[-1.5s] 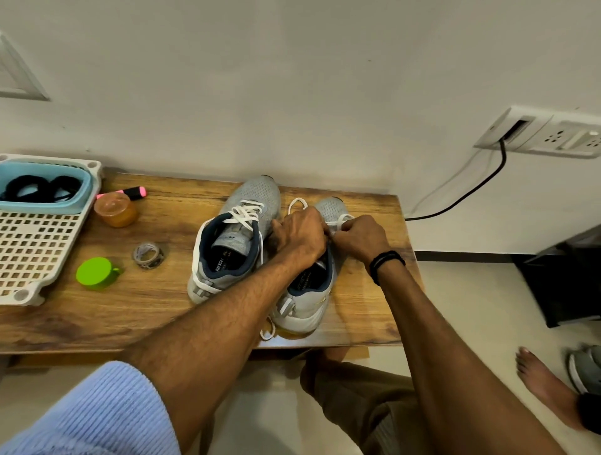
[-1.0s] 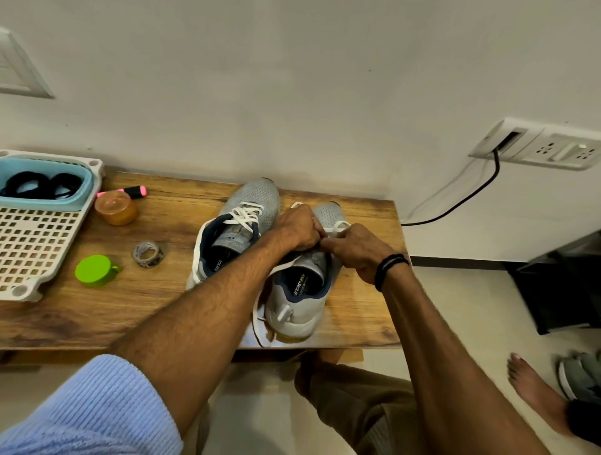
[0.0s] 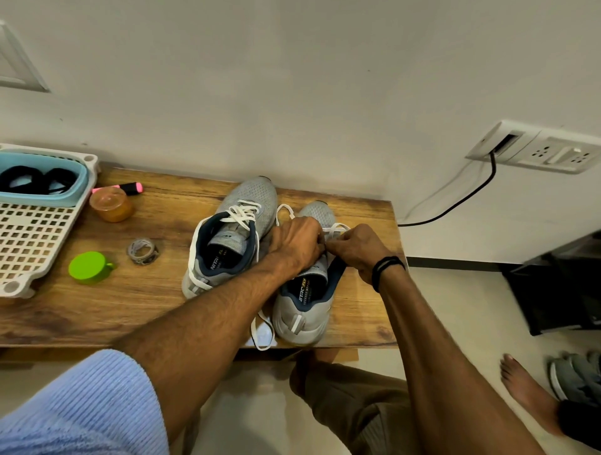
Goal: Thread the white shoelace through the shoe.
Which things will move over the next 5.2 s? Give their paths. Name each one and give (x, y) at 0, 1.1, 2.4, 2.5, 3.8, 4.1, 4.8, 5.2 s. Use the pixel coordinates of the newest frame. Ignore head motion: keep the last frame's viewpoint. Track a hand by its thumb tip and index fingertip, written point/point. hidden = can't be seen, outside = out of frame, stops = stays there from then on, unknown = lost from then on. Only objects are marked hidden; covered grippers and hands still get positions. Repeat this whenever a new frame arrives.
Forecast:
grey sneaker, partly laced: (309, 275) (310, 273) (310, 266) (310, 264) (310, 253) (310, 258) (315, 265) (315, 268)
white shoelace: (329, 232) (335, 229) (334, 253) (334, 255) (326, 305) (332, 268) (299, 267) (298, 308)
left hand: (322, 244)/(319, 240) (309, 231)/(309, 229) (332, 247)/(328, 246) (333, 235)/(329, 235) (291, 385)/(289, 379) (318, 257)/(306, 264) (298, 277)/(287, 289) (273, 374)/(268, 375)
right hand: (321, 248)/(330, 253) (328, 245)/(336, 247) (328, 237)/(343, 243) (332, 237)/(343, 245) (331, 232)/(343, 239) (330, 231)/(344, 238) (324, 242)/(341, 259) (315, 282)/(326, 285)

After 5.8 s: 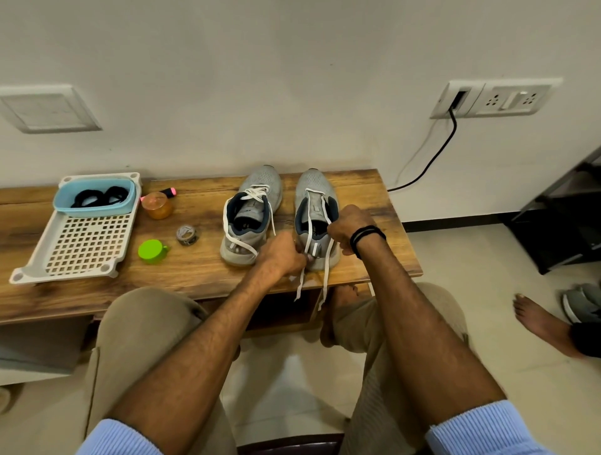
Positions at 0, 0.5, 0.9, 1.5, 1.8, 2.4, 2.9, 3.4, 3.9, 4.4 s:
white shoelace: (317, 239) (317, 209) (326, 208) (325, 206) (323, 198) (324, 190) (309, 214) (308, 207) (317, 234) (300, 223)
left hand: (311, 258)/(304, 259) (308, 194)/(301, 196) (311, 212)/(304, 207) (309, 207)/(302, 207) (310, 206)/(303, 207) (313, 205)/(305, 208) (303, 202)/(306, 209) (296, 194)/(294, 204) (294, 191)/(290, 201) (303, 200)/(294, 208)
right hand: (331, 225)/(336, 225) (316, 188)/(318, 185) (320, 186)/(325, 189) (325, 194)/(326, 192) (323, 183)/(321, 186) (326, 171)/(326, 179) (313, 211)/(323, 207) (317, 222)/(315, 219) (319, 240)/(315, 233) (315, 230)/(316, 234)

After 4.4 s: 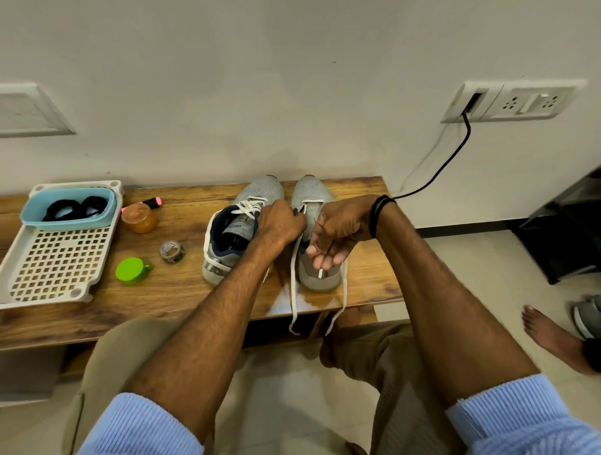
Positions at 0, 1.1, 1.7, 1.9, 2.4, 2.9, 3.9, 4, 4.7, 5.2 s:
grey sneaker, partly laced: (315, 233) (321, 238) (323, 240) (323, 237) (321, 239) (326, 238) (321, 238) (320, 238) (322, 234) (326, 240)
white shoelace: (299, 244) (339, 248) (336, 231) (333, 220) (329, 215) (334, 224) (315, 204) (315, 203) (330, 227) (328, 263)
left hand: (302, 215)/(291, 224) (299, 221)/(292, 223) (317, 208)/(306, 208) (322, 214)/(314, 215) (314, 205)/(311, 212) (310, 210)/(310, 191) (304, 214)/(307, 191) (302, 215)/(304, 193) (312, 206)/(300, 209) (308, 273)/(317, 278)
right hand: (316, 253)/(316, 257) (346, 294)/(341, 295) (341, 197)/(342, 198) (320, 206)/(319, 200) (331, 193)/(325, 194) (331, 209)/(349, 214) (329, 210)/(332, 205) (328, 217)/(331, 214) (329, 212)/(343, 217) (314, 267)/(330, 272)

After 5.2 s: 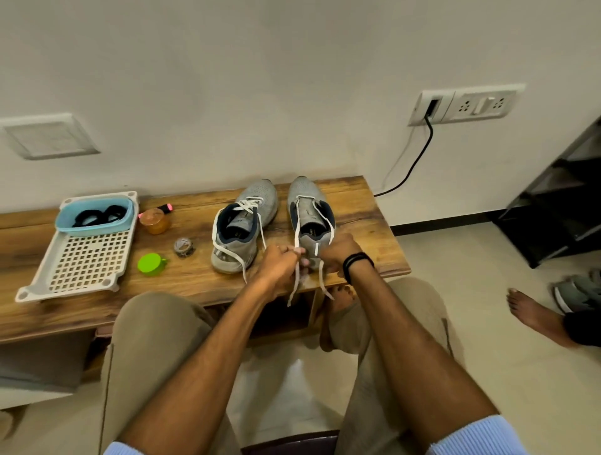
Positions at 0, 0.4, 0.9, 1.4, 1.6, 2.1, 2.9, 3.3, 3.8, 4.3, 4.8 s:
white shoelace: (314, 239) (306, 260) (309, 278) (311, 270) (311, 266) (310, 243) (318, 232) (304, 231) (302, 201) stops
left hand: (299, 251)/(307, 254) (297, 268)/(301, 266) (306, 284)/(312, 287) (315, 275)/(317, 278) (313, 269)/(316, 272) (311, 238)/(316, 255) (314, 233)/(325, 242) (302, 221)/(303, 235) (302, 168)/(302, 183) (301, 192)/(295, 203) (295, 201)/(297, 201)
right hand: (303, 245)/(318, 251) (315, 282)/(312, 280) (315, 296)/(314, 298) (311, 294)/(312, 298) (314, 291)/(314, 293) (316, 250)/(312, 266) (335, 210)/(334, 203) (312, 235)/(310, 231) (304, 177)/(301, 176) (304, 186)/(308, 188) (305, 194)/(305, 196)

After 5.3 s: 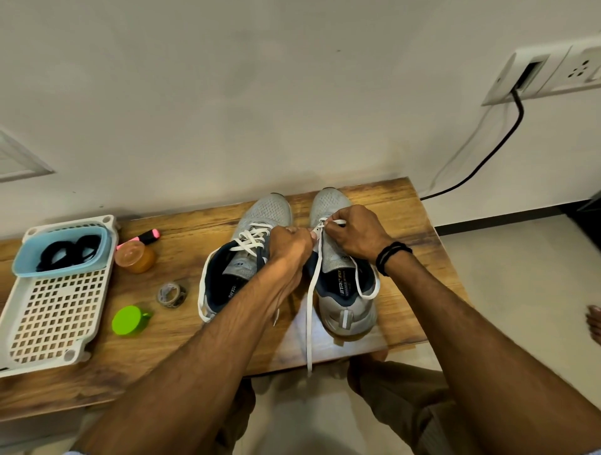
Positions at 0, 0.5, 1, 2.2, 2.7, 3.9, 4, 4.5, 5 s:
left hand: (312, 231)/(313, 229) (317, 230)/(316, 228) (315, 231)/(314, 229) (305, 232)/(308, 234) (296, 232)/(303, 237) (295, 238)/(301, 239) (294, 238)/(300, 240) (302, 240)/(308, 241) (305, 230)/(310, 236)
right hand: (328, 220)/(327, 228) (327, 221)/(325, 223) (326, 221)/(326, 221) (315, 228)/(317, 231) (318, 227)/(318, 230) (315, 223)/(318, 222) (314, 223)/(318, 223) (314, 230)/(315, 229) (318, 224)/(317, 231)

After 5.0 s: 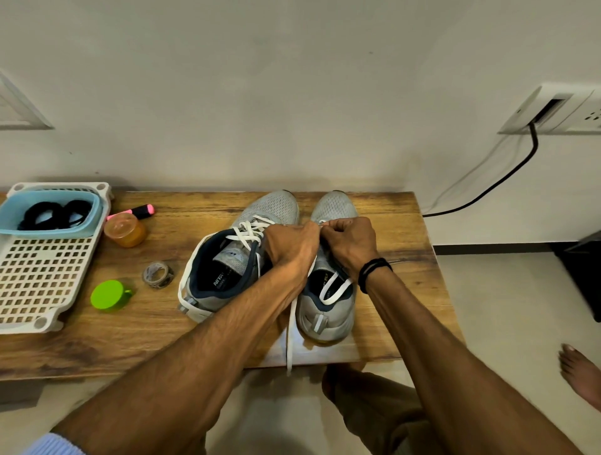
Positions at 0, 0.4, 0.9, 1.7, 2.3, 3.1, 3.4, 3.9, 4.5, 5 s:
grey sneaker, partly laced: (328, 268) (331, 269) (331, 269) (334, 267) (332, 270) (334, 267) (335, 269) (342, 264) stops
white shoelace: (318, 235) (317, 239) (314, 224) (323, 226) (316, 231) (318, 240) (317, 239) (325, 222) (324, 233) (323, 229)
left hand: (306, 229)/(311, 236) (314, 223)/(310, 221) (216, 164)/(226, 154) (272, 172)/(284, 176) (218, 157)/(229, 153) (316, 225)/(319, 221) (295, 213)/(291, 216) (222, 187)/(207, 188) (319, 220)/(316, 224) (312, 215)/(309, 216)
right hand: (320, 226)/(318, 232) (321, 226)/(319, 227) (318, 246)/(324, 227) (334, 245)/(368, 229) (332, 245)/(358, 240) (344, 216)/(351, 203) (346, 243)/(361, 238) (366, 241)/(372, 237) (332, 229)/(342, 238) (328, 252)/(339, 242)

